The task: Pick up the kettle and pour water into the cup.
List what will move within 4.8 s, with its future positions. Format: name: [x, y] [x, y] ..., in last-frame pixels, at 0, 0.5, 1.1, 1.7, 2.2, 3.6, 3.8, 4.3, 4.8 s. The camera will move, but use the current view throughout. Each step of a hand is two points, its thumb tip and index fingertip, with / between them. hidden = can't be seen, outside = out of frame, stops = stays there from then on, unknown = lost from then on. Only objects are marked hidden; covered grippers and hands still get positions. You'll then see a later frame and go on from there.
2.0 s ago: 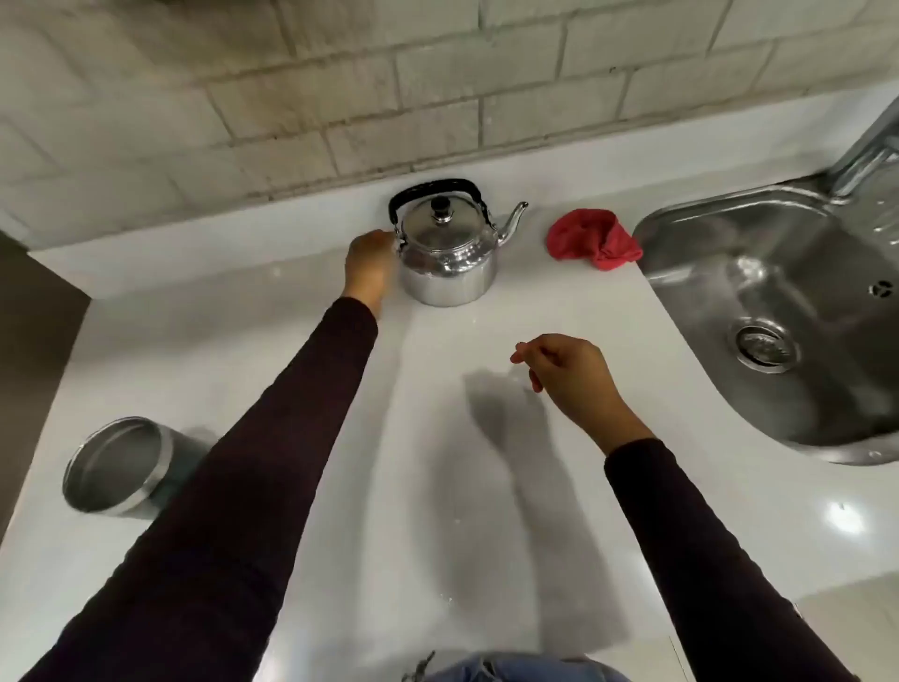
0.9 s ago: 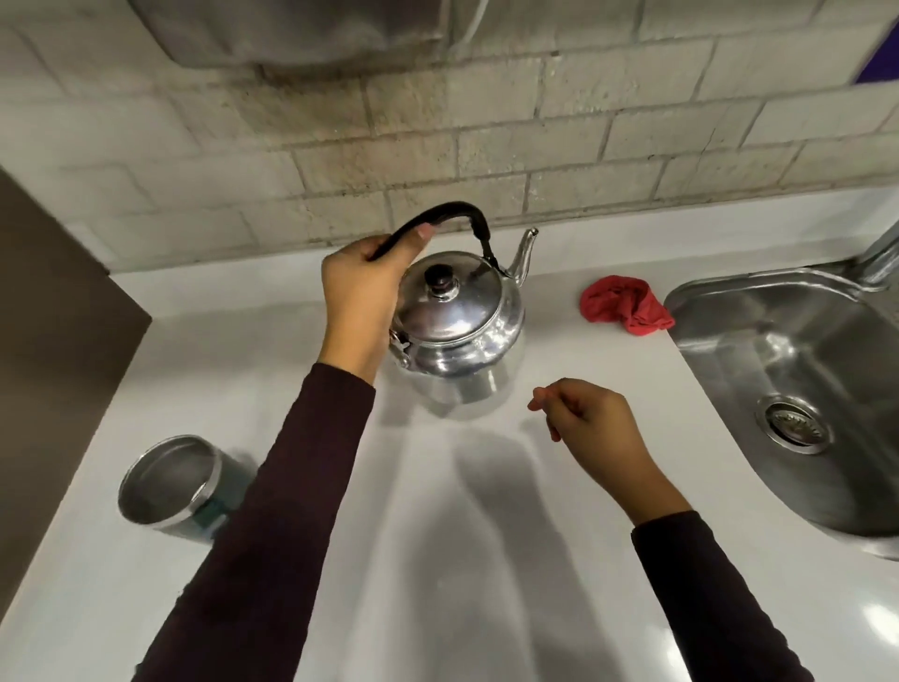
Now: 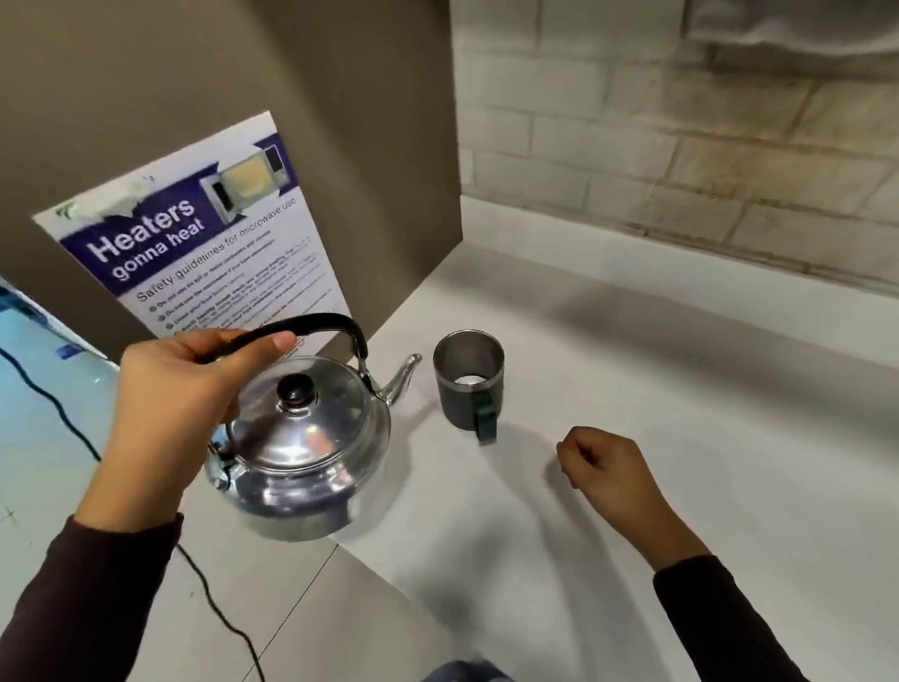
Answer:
silver kettle with black handle: [301, 447] [273, 407] [280, 398] [284, 399] [281, 403] [270, 380] [269, 377] [266, 373] [358, 404]
left hand: [290, 332]/[277, 337] [326, 292]/[304, 288] [345, 291]/[334, 283] [350, 295]/[336, 288] [356, 302]/[340, 296] [362, 280]/[341, 280] [361, 275]/[340, 277] [357, 268]/[337, 269] [346, 282]/[344, 286]
right hand: [560, 447]/[579, 473] [555, 460]/[568, 482] [564, 458]/[578, 481] [550, 456]/[562, 480] [538, 456]/[552, 479] [535, 447]/[549, 469] [534, 447]/[548, 469] [534, 445]/[548, 468] [566, 445]/[574, 469]

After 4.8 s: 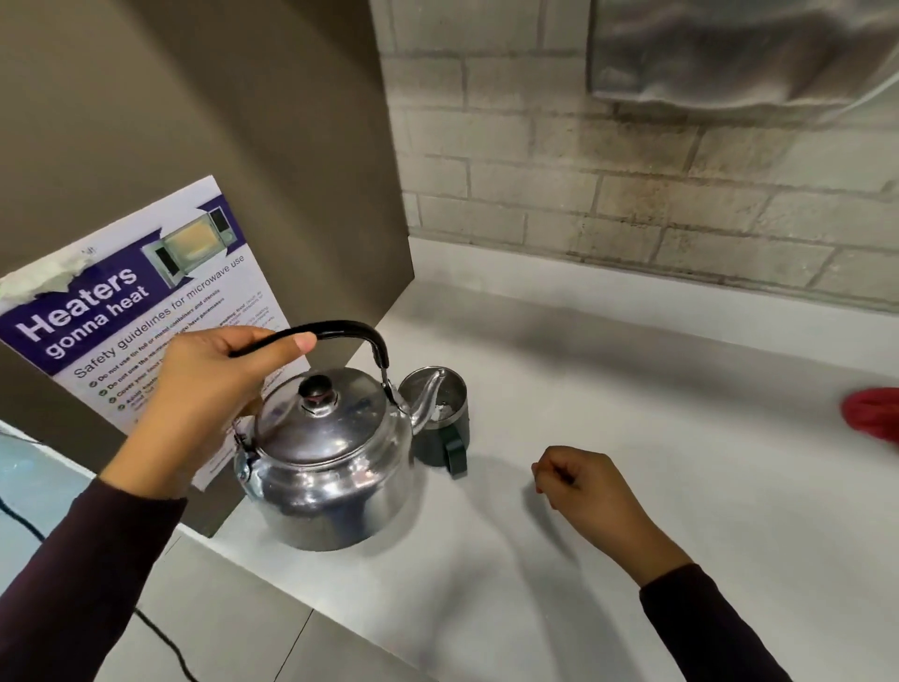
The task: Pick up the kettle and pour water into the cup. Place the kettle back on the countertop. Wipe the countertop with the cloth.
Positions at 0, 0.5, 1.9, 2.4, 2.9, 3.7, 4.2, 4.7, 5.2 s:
silver kettle with black handle: [329, 457] [535, 432] [762, 379] [767, 381] stops
dark green metal mug: [440, 418] [440, 418] [440, 418] [440, 418] [440, 418] [440, 418] [440, 418] [434, 413] [394, 382]
red cloth: [874, 413] [874, 413] [874, 413] [874, 413] [887, 416] [618, 492] [535, 484] [554, 438] [449, 447]
left hand: [308, 337]/[305, 339] [552, 312]/[535, 328] [788, 292]/[783, 293] [765, 308]/[768, 303] [835, 547]/[855, 577] [551, 463]/[569, 482] [429, 446]/[437, 458] [451, 429]/[449, 454] [394, 408]/[379, 437]
right hand: [537, 469]/[548, 492] [704, 470]/[706, 500] outside [894, 513]/outside outside [640, 484]/[620, 466] [534, 445]/[563, 422] [494, 436]/[540, 400] [411, 444]/[403, 438]

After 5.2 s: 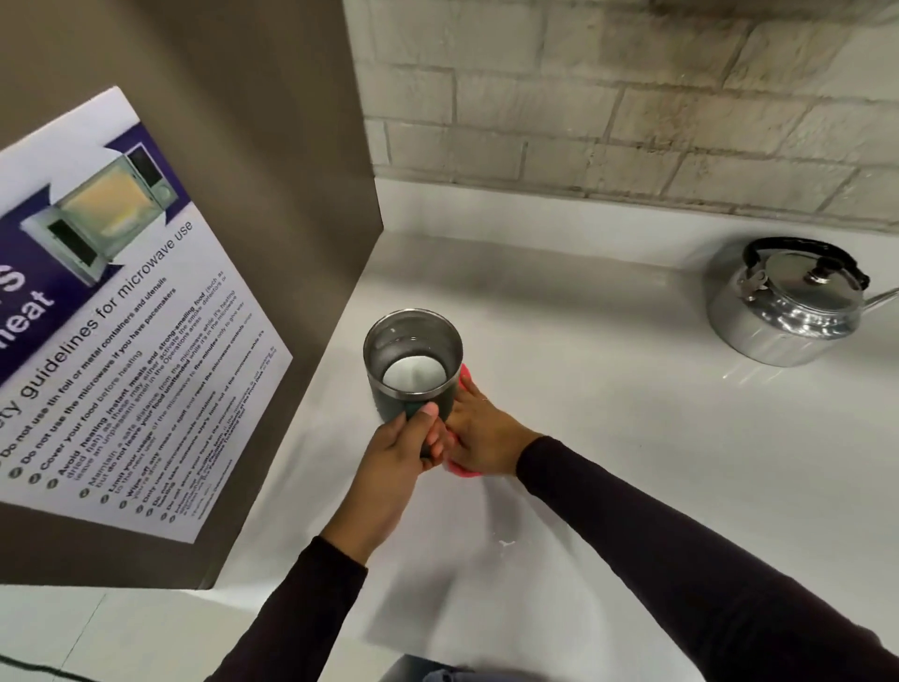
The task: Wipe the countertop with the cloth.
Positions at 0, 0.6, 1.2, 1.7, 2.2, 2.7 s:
dark green metal mug: [413, 367] [445, 392] [438, 412] stops
red cloth: [462, 422] [552, 467] [582, 480] [800, 478] outside outside
left hand: [429, 404]/[428, 446] [462, 426]/[457, 467] [420, 447]/[426, 479] [677, 469]/[680, 511] [799, 455]/[817, 490] [785, 482]/[807, 517]
right hand: [434, 433]/[420, 426] [548, 514]/[527, 475] [574, 524]/[558, 485] [757, 508]/[746, 479] outside outside

